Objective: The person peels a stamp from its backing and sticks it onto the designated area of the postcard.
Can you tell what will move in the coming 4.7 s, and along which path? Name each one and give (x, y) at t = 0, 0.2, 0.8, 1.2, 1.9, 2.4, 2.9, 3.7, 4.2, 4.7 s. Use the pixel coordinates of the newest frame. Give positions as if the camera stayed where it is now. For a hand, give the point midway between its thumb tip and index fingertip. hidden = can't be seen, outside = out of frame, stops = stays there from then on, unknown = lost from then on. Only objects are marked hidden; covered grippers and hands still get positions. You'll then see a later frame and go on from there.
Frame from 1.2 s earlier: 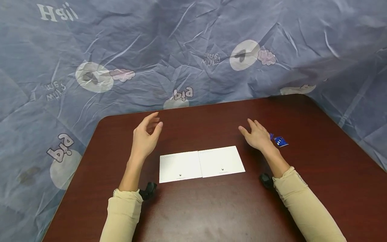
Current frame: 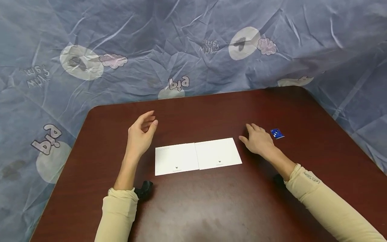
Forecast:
blue stamp: (256, 128) (254, 128) (248, 137) (248, 137) (247, 137) (236, 133) (221, 136) (202, 147) (198, 144) (190, 135)
left hand: (159, 117) (160, 117) (161, 117) (162, 117) (166, 118) (177, 121) (198, 134) (212, 149) (208, 145) (200, 136)
right hand: (248, 130) (249, 135) (253, 139) (254, 139) (257, 139) (249, 135) (237, 138) (216, 146) (213, 144) (200, 135)

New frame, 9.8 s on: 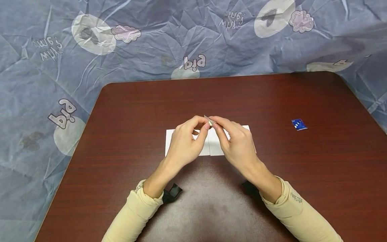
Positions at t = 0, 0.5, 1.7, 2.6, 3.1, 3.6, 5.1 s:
blue stamp: (209, 120) (210, 121) (214, 120) stops
white stamp backing paper: hidden hidden (211, 123) (209, 120) (209, 120) (209, 119) (170, 96)
left hand: (213, 126) (213, 125) (213, 125) (210, 123) (210, 123) (208, 122) (170, 102)
right hand: (217, 122) (219, 121) (223, 119) stops

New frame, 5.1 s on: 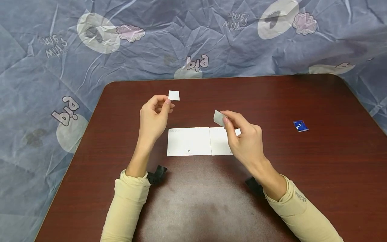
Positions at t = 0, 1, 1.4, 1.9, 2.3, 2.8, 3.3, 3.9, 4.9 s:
white stamp backing paper: (174, 95) (149, 98) (142, 99) (139, 105) (140, 109) (136, 112) (133, 117) (130, 117) (133, 121)
left hand: (174, 101) (150, 101) (144, 104) (140, 108) (140, 112) (136, 114) (132, 116) (128, 117) (127, 96)

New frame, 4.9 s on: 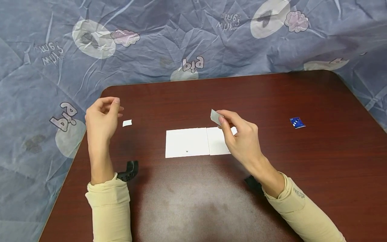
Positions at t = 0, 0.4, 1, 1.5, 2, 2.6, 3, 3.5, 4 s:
blue stamp: (215, 117) (215, 117) (216, 117) (213, 118) (210, 120) (206, 123) (205, 123) (209, 123) (209, 122)
left hand: (122, 99) (125, 97) (152, 102) (184, 114) (201, 117) (209, 120) (209, 120) (212, 124) (213, 122)
right hand: (224, 116) (223, 116) (223, 116) (221, 118) (218, 120) (213, 125) (213, 126) (215, 123) (215, 123)

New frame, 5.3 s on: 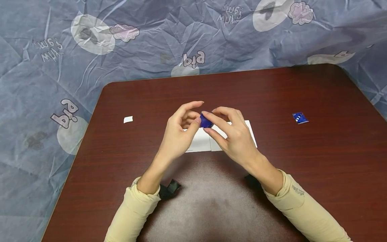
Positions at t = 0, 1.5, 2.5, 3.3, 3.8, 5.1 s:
blue stamp: (206, 121) (208, 128) (216, 119) (212, 124) (208, 127) (203, 128)
left hand: (205, 111) (211, 118) (190, 134) unknown
right hand: (209, 121) (214, 127) (223, 118) (218, 123) (214, 126) (210, 128)

